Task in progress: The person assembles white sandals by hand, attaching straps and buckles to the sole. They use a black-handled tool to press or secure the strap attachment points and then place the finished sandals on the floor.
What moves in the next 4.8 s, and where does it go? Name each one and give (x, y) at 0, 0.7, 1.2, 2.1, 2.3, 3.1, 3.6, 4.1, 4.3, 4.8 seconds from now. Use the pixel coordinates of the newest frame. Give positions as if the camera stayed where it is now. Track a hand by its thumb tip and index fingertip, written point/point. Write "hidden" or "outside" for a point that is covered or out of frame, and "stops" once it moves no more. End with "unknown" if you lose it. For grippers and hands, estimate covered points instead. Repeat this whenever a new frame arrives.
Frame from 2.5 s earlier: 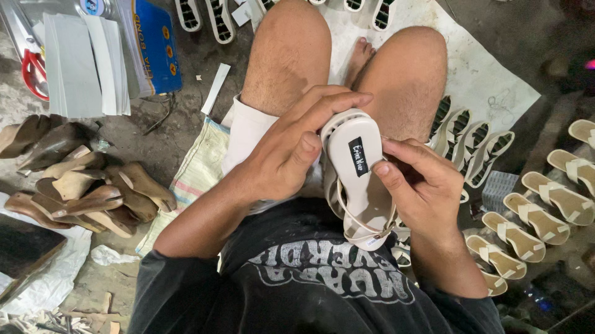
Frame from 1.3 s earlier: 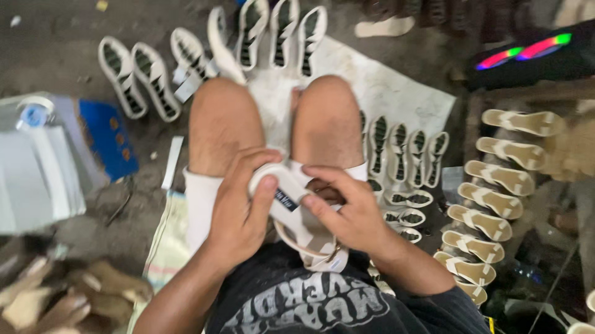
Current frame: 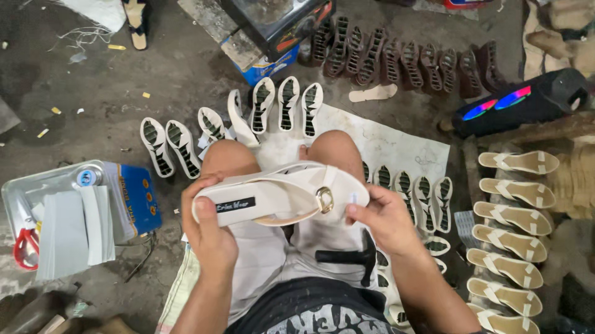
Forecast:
white wedge sandal with gold buckle: (282, 196) (308, 211) (312, 228) (309, 234) (309, 233) (309, 224) (307, 233) (312, 246) (310, 244) (300, 228)
left hand: (201, 199)/(214, 181) (305, 273)/(277, 238) (327, 278)/(280, 226) (309, 236)/(293, 200) (307, 234)/(292, 199) (304, 228)/(291, 194) (297, 253)/(286, 212) (299, 268)/(290, 226) (297, 266)/(293, 220) (288, 216)/(274, 195)
right hand: (348, 208)/(345, 196) (332, 171)/(324, 165) (321, 192)/(324, 190) (322, 206)/(321, 195) (323, 207)/(323, 194) (317, 202)/(319, 183) (323, 215)/(336, 201) (337, 236)/(340, 222) (336, 238)/(341, 228) (327, 215)/(322, 176)

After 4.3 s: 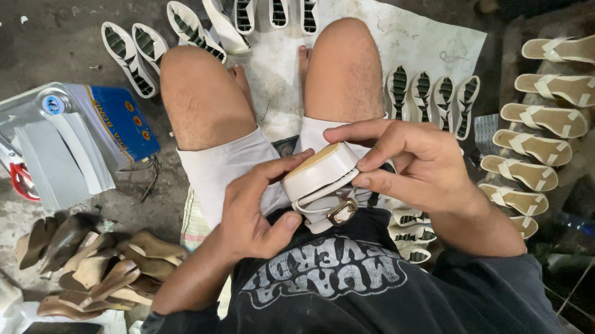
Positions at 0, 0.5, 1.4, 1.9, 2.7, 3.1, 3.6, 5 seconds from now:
white wedge sandal with gold buckle: (324, 186) (309, 155) (318, 97) (315, 93) (313, 103) (313, 105) (332, 151) (264, 189)
left hand: (306, 211)/(299, 153) (292, 142)/(271, 108) (287, 124)/(260, 65) (304, 103)/(278, 74) (285, 84)/(277, 49) (275, 79)/(269, 52) (241, 147)/(281, 95) (244, 124)/(240, 98)
right hand: (361, 177)/(368, 162) (351, 151)/(343, 82) (339, 107)/(367, 107) (335, 106)/(360, 108) (335, 111)/(360, 110) (345, 107)/(361, 96) (369, 137)/(366, 104) (349, 192)/(346, 172)

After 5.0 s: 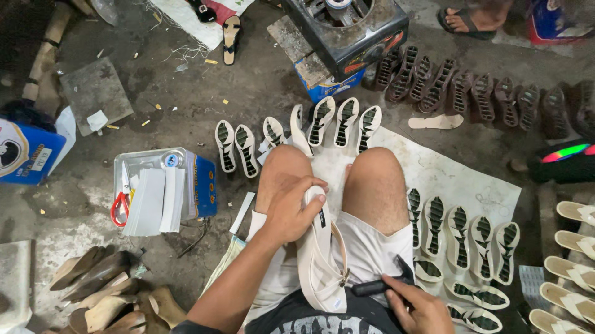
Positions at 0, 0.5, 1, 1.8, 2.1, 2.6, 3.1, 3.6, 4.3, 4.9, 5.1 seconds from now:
white wedge sandal with gold buckle: (321, 250) (322, 247) (314, 233) (295, 222) (297, 223) (309, 225) (320, 211) (360, 206) (388, 196) (388, 207) (381, 213)
black-handled hammer: (389, 284) (399, 278) (433, 268) (335, 223) (336, 209) (338, 185) (367, 232) (420, 262) (459, 283) (460, 280) (445, 301)
left hand: (322, 197)/(323, 183) (317, 195)/(321, 181) (317, 192)/(319, 180) (306, 179)/(308, 182) (309, 178)/(310, 180) (328, 202)/(311, 178) (335, 239)/(330, 192) (364, 209)/(378, 192) (406, 226)/(417, 217) (397, 245)/(403, 239) (386, 254)/(387, 256)
right hand: (386, 291)/(386, 270) (390, 284)/(398, 275) (419, 286)/(448, 254) (317, 224)/(323, 218) (314, 215)/(317, 209) (319, 192)/(320, 186) (345, 236)/(350, 228) (387, 250)/(395, 244) (421, 275)/(430, 269) (422, 279)/(427, 270) (409, 297)/(413, 288)

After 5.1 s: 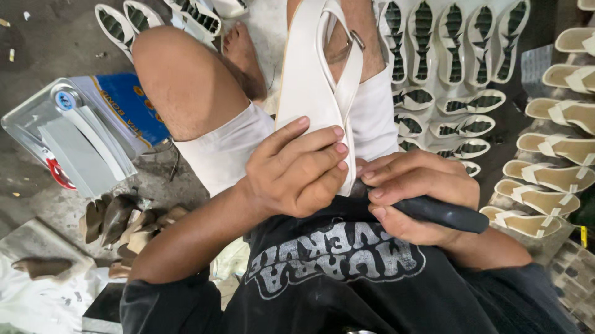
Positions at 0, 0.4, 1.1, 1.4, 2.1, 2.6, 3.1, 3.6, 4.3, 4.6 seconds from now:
white wedge sandal with gold buckle: (316, 97) (312, 95) (294, 121) (281, 126) (289, 131) (284, 131) (268, 142) (278, 134) (266, 134) (214, 158)
black-handled hammer: (420, 207) (419, 172) (385, 185) (371, 185) (373, 160) (373, 182) (349, 172) (341, 155) (327, 167) (317, 182)
left hand: (336, 158)/(336, 164) (334, 163)/(335, 168) (314, 157)/(302, 131) (311, 171)/(292, 133) (315, 171)/(298, 138) (309, 160)/(288, 132) (297, 187)/(268, 141) (303, 192)/(270, 144) (289, 191)/(259, 157) (192, 128)/(196, 96)
right hand: (375, 205)/(378, 193) (371, 175)/(373, 161) (347, 202)/(356, 175) (339, 191)/(340, 184) (341, 176)/(340, 167) (342, 184)/(346, 177) (320, 183)/(322, 172) (317, 176)/(318, 166) (303, 181)/(300, 168) (292, 187)/(292, 176)

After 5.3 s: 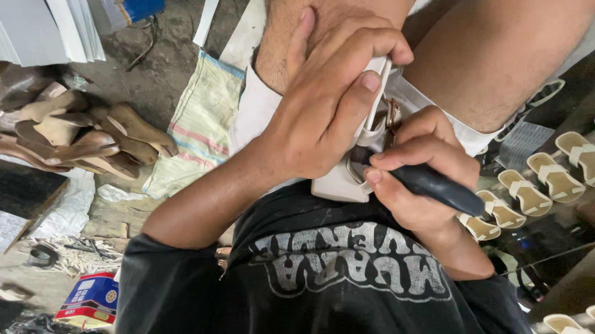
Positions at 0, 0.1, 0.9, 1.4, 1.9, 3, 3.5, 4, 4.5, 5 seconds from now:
white wedge sandal with gold buckle: (358, 130) (358, 125) (374, 143) (374, 150) (368, 149) (475, 294) (403, 216) (359, 163) (352, 162) (347, 145)
black-handled hammer: (416, 178) (426, 169) (447, 203) (465, 198) (442, 189) (515, 328) (486, 300) (466, 297) (448, 271) (403, 247)
left hand: (361, 78)/(389, 60) (364, 72)/(391, 56) (389, 104)/(383, 114) (386, 120)/(386, 117) (380, 117)/(376, 115) (479, 315)/(473, 263) (409, 288)/(412, 257) (385, 257)/(414, 244) (380, 240)/(413, 242) (379, 229)/(312, 181)
right hand: (365, 170)/(381, 161) (371, 166)/(385, 155) (395, 201)/(401, 187) (406, 195)/(410, 184) (382, 179)/(395, 163) (444, 297)/(470, 290) (425, 289)/(437, 276) (413, 285)/(423, 278) (399, 269)/(408, 261) (365, 246)/(370, 236)

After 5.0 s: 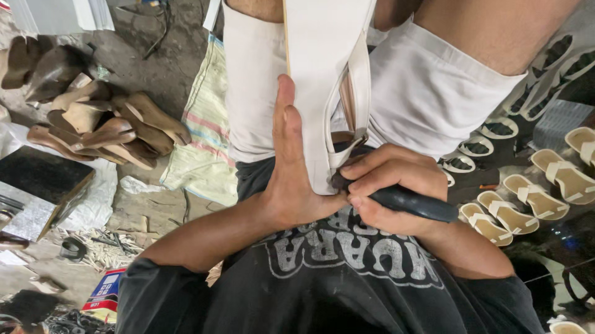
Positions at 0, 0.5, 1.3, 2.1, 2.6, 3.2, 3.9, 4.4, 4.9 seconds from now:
white wedge sandal with gold buckle: (325, 83) (338, 82) (343, 84) (346, 87) (344, 89) (340, 92) (341, 98) (330, 108) (334, 106)
black-handled hammer: (395, 198) (402, 172) (395, 184) (400, 197) (408, 174) (397, 168) (419, 145) (385, 196) (400, 159)
left hand: (370, 184)/(285, 113) (359, 179)/(327, 122) (358, 174)/(294, 98) (368, 171)/(298, 97) unknown
right hand: (355, 200)/(360, 189) (357, 186)/(357, 174) (351, 185)/(358, 175) (355, 185)/(359, 177) (365, 167)/(376, 157) (347, 168)/(356, 160) (382, 135)/(392, 123) (341, 166)/(348, 158) (358, 146)/(372, 140)

